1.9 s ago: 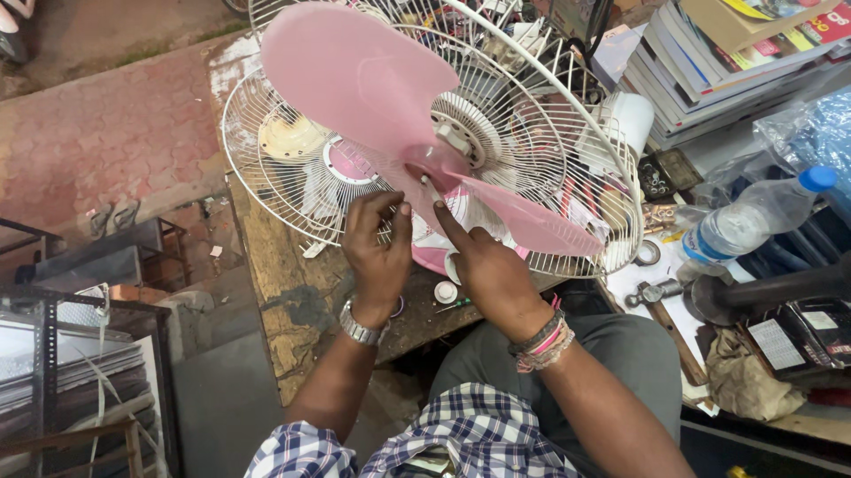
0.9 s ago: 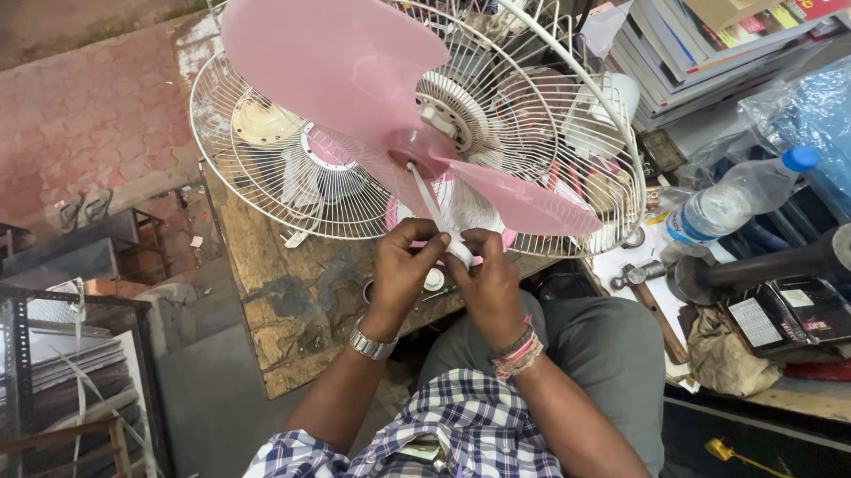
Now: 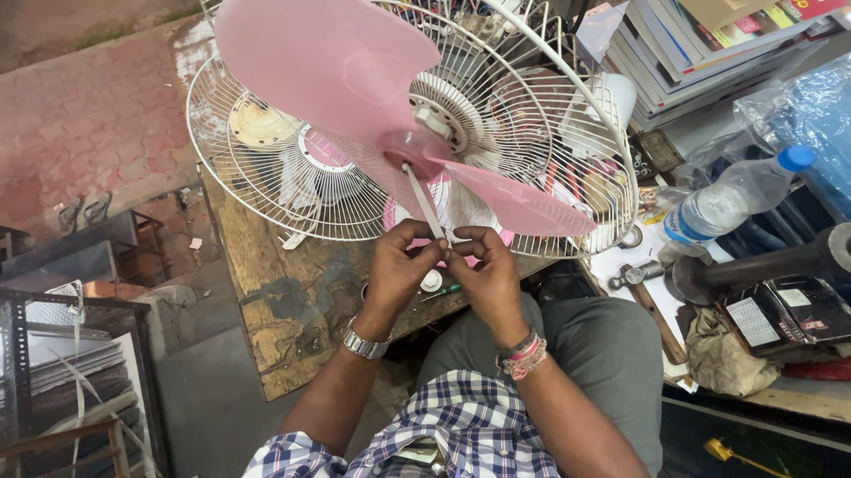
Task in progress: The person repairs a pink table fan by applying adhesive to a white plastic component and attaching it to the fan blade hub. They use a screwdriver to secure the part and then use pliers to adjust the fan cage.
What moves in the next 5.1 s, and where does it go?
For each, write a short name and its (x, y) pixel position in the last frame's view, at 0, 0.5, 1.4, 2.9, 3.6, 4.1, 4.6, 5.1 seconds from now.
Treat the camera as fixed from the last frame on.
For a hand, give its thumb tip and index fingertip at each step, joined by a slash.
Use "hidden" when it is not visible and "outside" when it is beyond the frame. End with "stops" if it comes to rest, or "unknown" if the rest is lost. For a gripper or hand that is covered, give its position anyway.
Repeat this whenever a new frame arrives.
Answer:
white tape roll: (449, 244) (447, 251) (446, 245) (422, 278) (507, 266) stops
white tape strip: (424, 203) (423, 201) (425, 198) (411, 196) hidden hidden (404, 183) (404, 186)
left hand: (443, 242)/(441, 237) (443, 236)/(436, 235) (439, 235)/(439, 230) (418, 223)/(422, 221) (429, 230)/(427, 225) (372, 192)/(401, 205) (361, 182)/(394, 200) (387, 192)/(393, 204)
right hand: (448, 253)/(458, 231) (448, 256)/(464, 231) (447, 249)/(454, 225) (427, 299)/(425, 282) (505, 278)/(505, 269) (511, 276)/(518, 269) (412, 218)/(417, 196) (407, 213)/(411, 188)

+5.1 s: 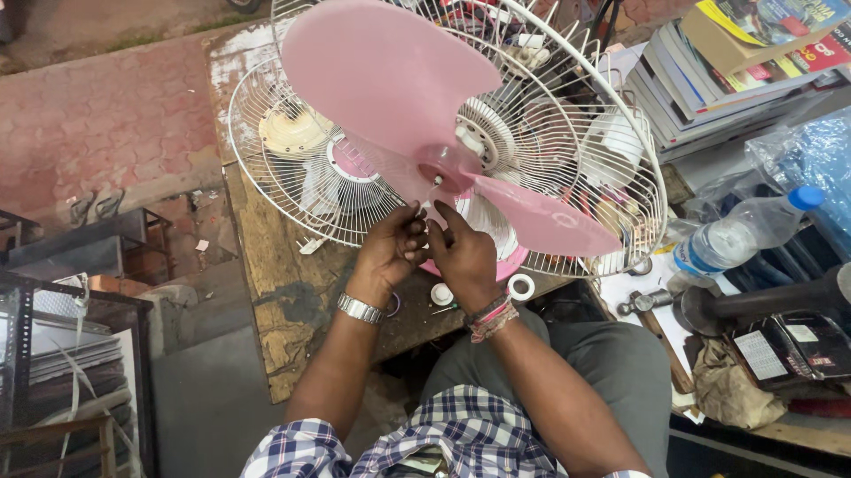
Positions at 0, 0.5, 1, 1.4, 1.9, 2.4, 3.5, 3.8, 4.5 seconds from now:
white tape strip: (429, 199) (427, 207) (423, 204) (413, 190) (402, 172) (403, 160) (424, 179) (418, 173) (422, 190)
left hand: (409, 204)/(415, 216) (411, 232)/(416, 240) (399, 235)/(402, 235) (382, 198)/(387, 206) (364, 159)/(373, 165) (358, 138)/(369, 149) (412, 179)/(414, 187) (421, 178)/(424, 178) (432, 195)/(437, 181)
right hand: (430, 225)/(435, 202) (439, 230)/(445, 209) (427, 219)/(430, 212) (441, 230)/(445, 224) (431, 229)/(434, 202) (427, 229)/(431, 190) (434, 224)/(430, 184) (433, 225)/(431, 185) (449, 242)/(459, 205)

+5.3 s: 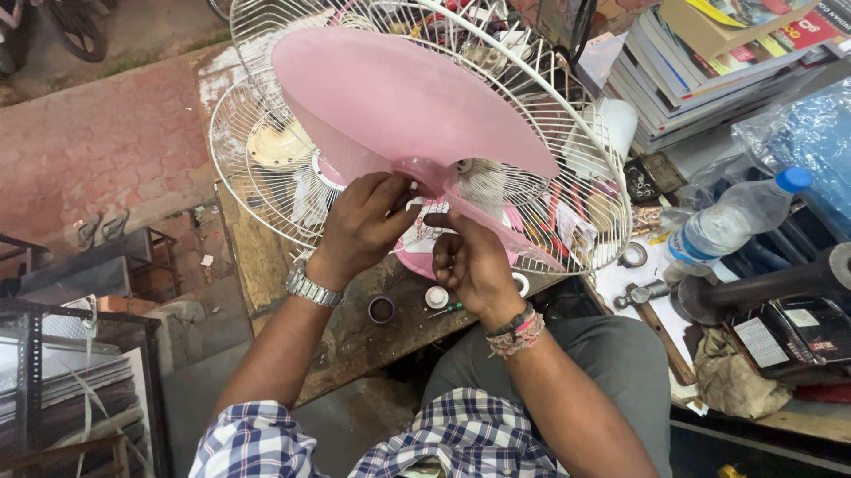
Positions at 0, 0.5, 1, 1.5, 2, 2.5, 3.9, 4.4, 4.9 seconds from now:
white tape strip: (414, 189) (414, 185) (413, 190) (410, 194) (405, 185) (400, 177) (402, 182) stops
left hand: (409, 212)/(416, 198) (397, 215)/(411, 202) (414, 269)/(418, 256) (415, 206)/(402, 195) (402, 186)/(396, 181) (396, 176)/(397, 184) (403, 194)/(387, 177) (412, 192)/(409, 185) (411, 201)/(392, 187)
right hand: (456, 211)/(431, 224) (428, 219)/(423, 227) (446, 213)/(433, 227) (427, 228)/(429, 220) (429, 219)/(409, 177) (426, 234)/(423, 190) (436, 252)/(449, 211) (445, 257)/(449, 237) (440, 250)/(443, 230)

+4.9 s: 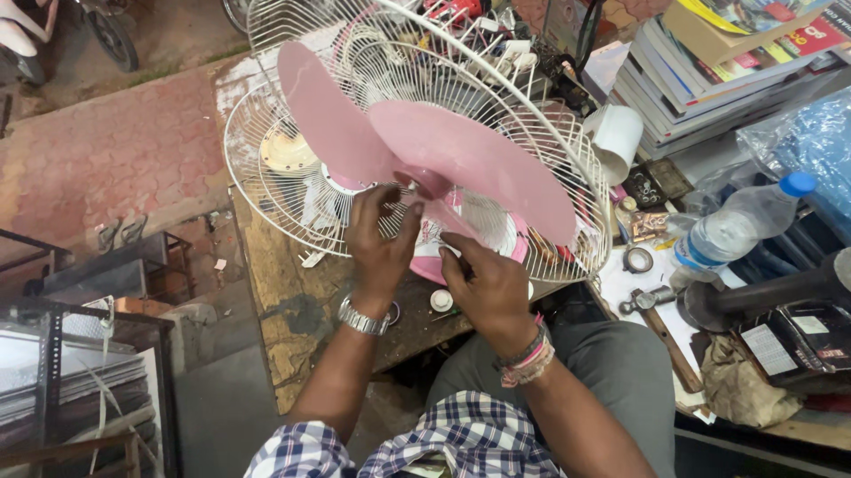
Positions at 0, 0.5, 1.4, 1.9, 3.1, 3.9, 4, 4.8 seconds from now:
left hand: (414, 208)/(396, 194) (414, 203)/(408, 200) (410, 200)/(401, 189) (407, 204)/(402, 195) (391, 242)/(385, 243) (410, 220)/(406, 216) (411, 229)/(408, 222) (392, 199)/(392, 194)
right hand: (442, 255)/(445, 236) (444, 256)/(445, 240) (420, 235)/(419, 202) (419, 215)/(396, 181) (442, 241)/(426, 202) (419, 218)/(393, 186) (419, 218)/(393, 184) (409, 212)/(395, 181)

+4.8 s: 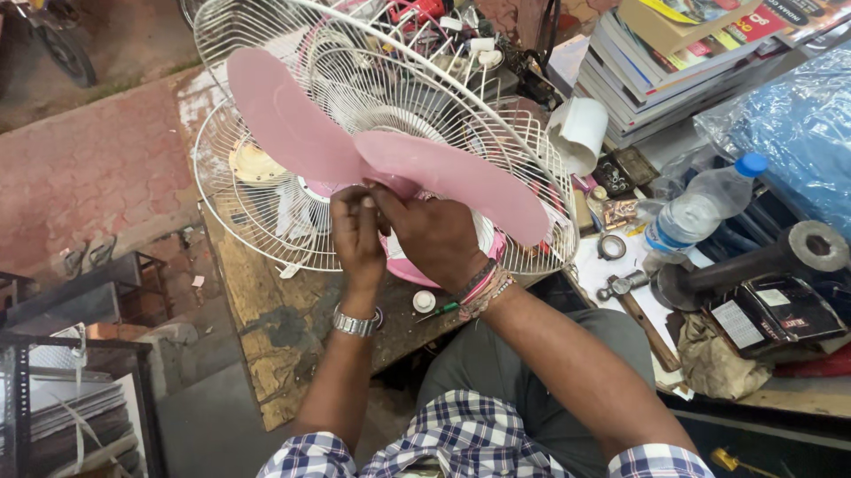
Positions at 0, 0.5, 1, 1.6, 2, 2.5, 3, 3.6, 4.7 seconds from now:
left hand: (368, 200)/(368, 195) (385, 212)/(379, 208) (447, 295)/(441, 289) (366, 215)/(361, 205) (385, 202)/(378, 193) (379, 202)/(375, 197) (374, 203)/(369, 196) (380, 204)/(379, 194) (434, 306)/(431, 297)
right hand: (385, 213)/(369, 182) (391, 216)/(368, 177) (394, 212)/(368, 174) (457, 355)/(451, 338) (454, 352)/(449, 340) (505, 317)/(506, 304) (549, 284)/(549, 274) (432, 311)/(423, 302) (526, 294)/(529, 284)

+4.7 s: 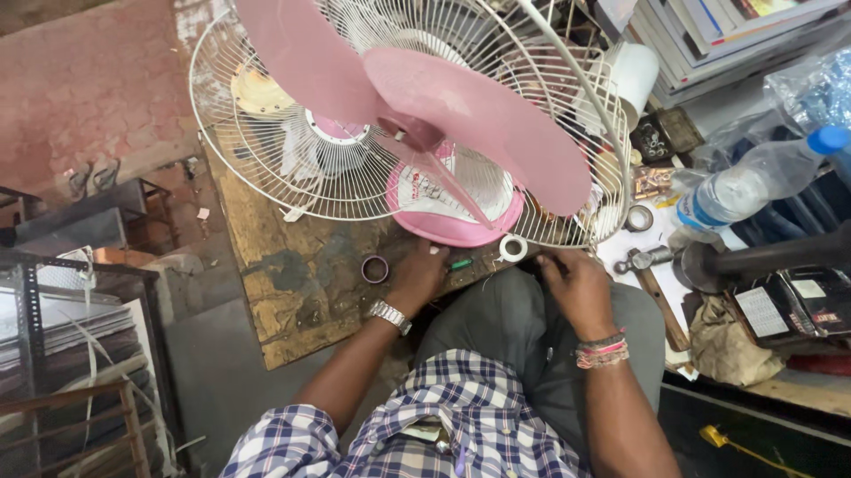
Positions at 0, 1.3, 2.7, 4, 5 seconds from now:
pink table fan: (415, 112) (410, 130) (416, 116) (415, 116) (407, 111)
white plastic blade cap: (433, 250) (345, 126) (366, 129) stops
left hand: (443, 264)/(441, 255) (356, 146)/(341, 115) (367, 131)/(367, 125) (344, 143)/(365, 136) (346, 120)/(373, 145)
right hand: (542, 259)/(547, 249) (475, 283)/(528, 236) (484, 285)/(535, 235) (488, 283)/(536, 233) (492, 280)/(538, 232)

